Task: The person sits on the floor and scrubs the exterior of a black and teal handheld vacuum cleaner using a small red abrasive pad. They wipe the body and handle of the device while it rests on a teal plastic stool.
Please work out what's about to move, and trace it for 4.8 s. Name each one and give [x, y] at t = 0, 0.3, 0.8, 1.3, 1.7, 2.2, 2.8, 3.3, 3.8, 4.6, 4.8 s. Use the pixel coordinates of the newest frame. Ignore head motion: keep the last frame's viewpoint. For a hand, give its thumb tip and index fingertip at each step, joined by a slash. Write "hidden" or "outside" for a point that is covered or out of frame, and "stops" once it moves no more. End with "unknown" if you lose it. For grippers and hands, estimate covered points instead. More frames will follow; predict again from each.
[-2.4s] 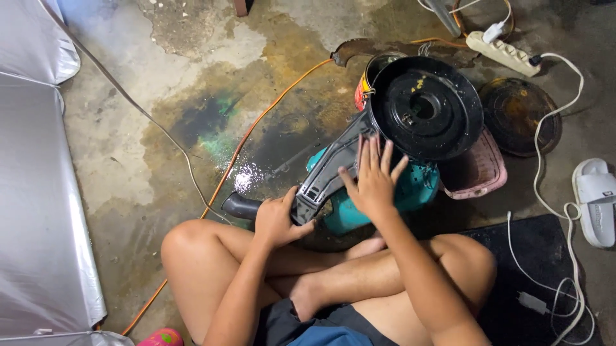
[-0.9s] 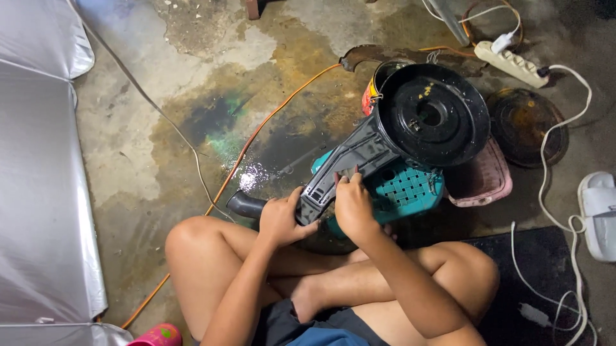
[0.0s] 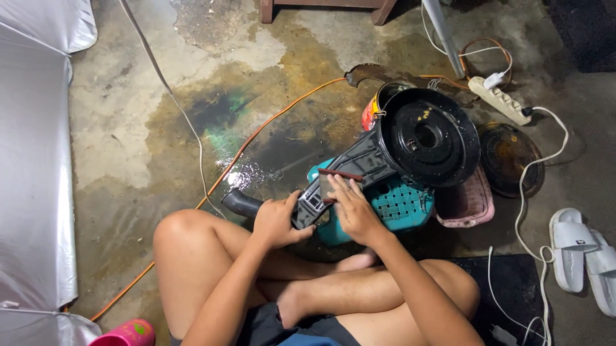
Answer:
small red abrasive pad: [341, 178] [340, 178] [375, 159] [340, 178] [349, 177] [320, 196] [358, 168] [373, 164] [365, 167] [358, 168] [333, 183]
left hand: [311, 231]/[296, 194] [308, 232]/[294, 195] [307, 231]/[294, 193] [305, 232]/[292, 196] stops
right hand: [336, 203]/[328, 195] [317, 213]/[319, 182] [343, 176]/[359, 154] [305, 210]/[320, 176] [303, 202]/[327, 170] [282, 236]/[300, 196] [325, 182]/[340, 160] [338, 176]/[356, 155] [328, 184]/[348, 160] [329, 184]/[338, 159] [301, 213]/[311, 179]

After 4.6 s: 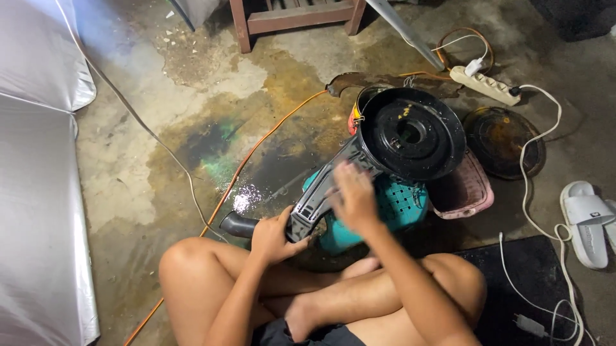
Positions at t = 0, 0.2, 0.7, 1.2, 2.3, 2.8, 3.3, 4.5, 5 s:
small red abrasive pad: [353, 172] [328, 191] [322, 204] [318, 199] [369, 168] [355, 188] [348, 198] [347, 192] [369, 174]
right hand: [327, 192]/[333, 167] [300, 225]/[308, 190] [290, 245]/[299, 206] [290, 242]/[300, 204] [331, 189]/[354, 163] [312, 220]/[338, 183] [303, 228]/[330, 194] [311, 220]/[328, 187] [335, 188]/[355, 168]

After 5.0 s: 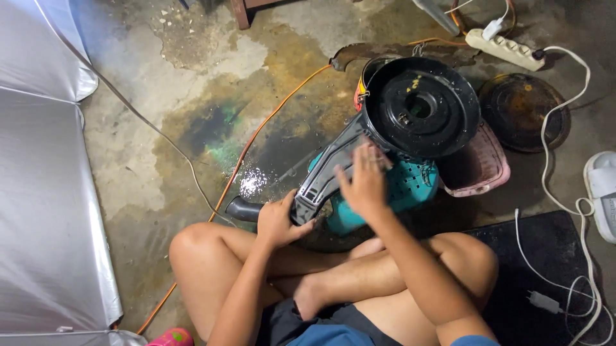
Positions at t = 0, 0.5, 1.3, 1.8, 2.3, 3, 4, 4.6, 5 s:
small red abrasive pad: [372, 154] [375, 151] [366, 148] [348, 161] [329, 179] [367, 149] [329, 179] stops
right hand: [336, 169]/[357, 147] [337, 167]/[360, 146] [332, 170]/[346, 144] [313, 188]/[326, 159] [295, 214]/[307, 180] [330, 168]/[349, 144] [294, 212]/[306, 179] stops

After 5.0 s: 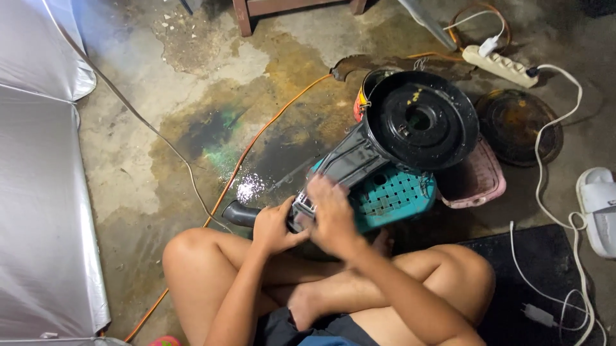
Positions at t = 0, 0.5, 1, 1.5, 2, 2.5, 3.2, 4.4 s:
small red abrasive pad: [328, 185] [353, 168] [366, 161] [368, 161] [363, 165] [350, 171] [338, 178] [341, 181]
right hand: [294, 217]/[307, 184] [317, 190]/[332, 162] [331, 180]/[349, 156] [332, 180]/[351, 157] [325, 183]/[346, 160] [313, 196]/[330, 169] [308, 206]/[318, 177] [304, 208]/[320, 178]

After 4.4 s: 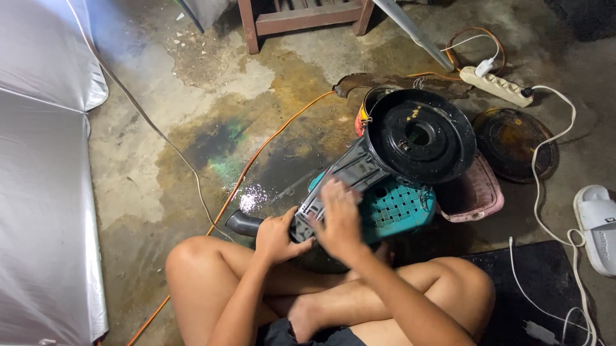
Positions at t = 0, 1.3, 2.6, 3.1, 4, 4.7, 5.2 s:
small red abrasive pad: [342, 189] [352, 180] [348, 175] [326, 194] [315, 212] [322, 203] [311, 216]
left hand: [307, 244]/[294, 210] [309, 246]/[294, 213] [309, 247]/[292, 214] [313, 259]/[294, 218] [308, 257]/[292, 222] stops
right hand: [306, 215]/[322, 186] [316, 203]/[332, 177] [316, 207]/[330, 175] [298, 235]/[305, 199] [292, 253]/[295, 216] [294, 239]/[304, 204] [284, 264]/[293, 222]

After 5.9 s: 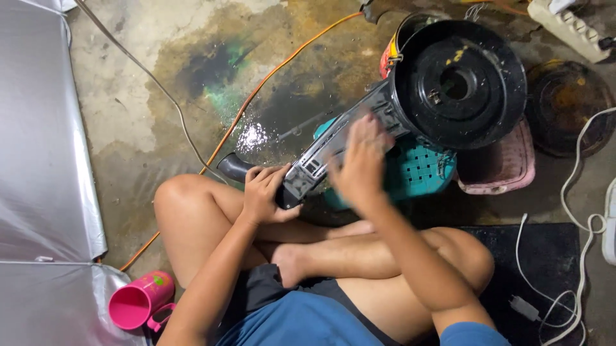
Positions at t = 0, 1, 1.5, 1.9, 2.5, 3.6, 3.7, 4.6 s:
small red abrasive pad: [373, 130] [328, 154] [341, 132] [315, 153] [375, 114] [349, 138] [310, 160] [344, 141]
black round vacuum-like housing with long neck: [417, 109] [416, 109] [417, 103] [419, 100] [418, 103] [420, 100] stops
right hand: [320, 161]/[349, 126] [289, 192]/[304, 152] [302, 164]/[320, 127] [285, 190]/[300, 149] [330, 133]/[358, 102] [301, 168]/[327, 131] [272, 210]/[288, 165] [298, 175]/[322, 136]

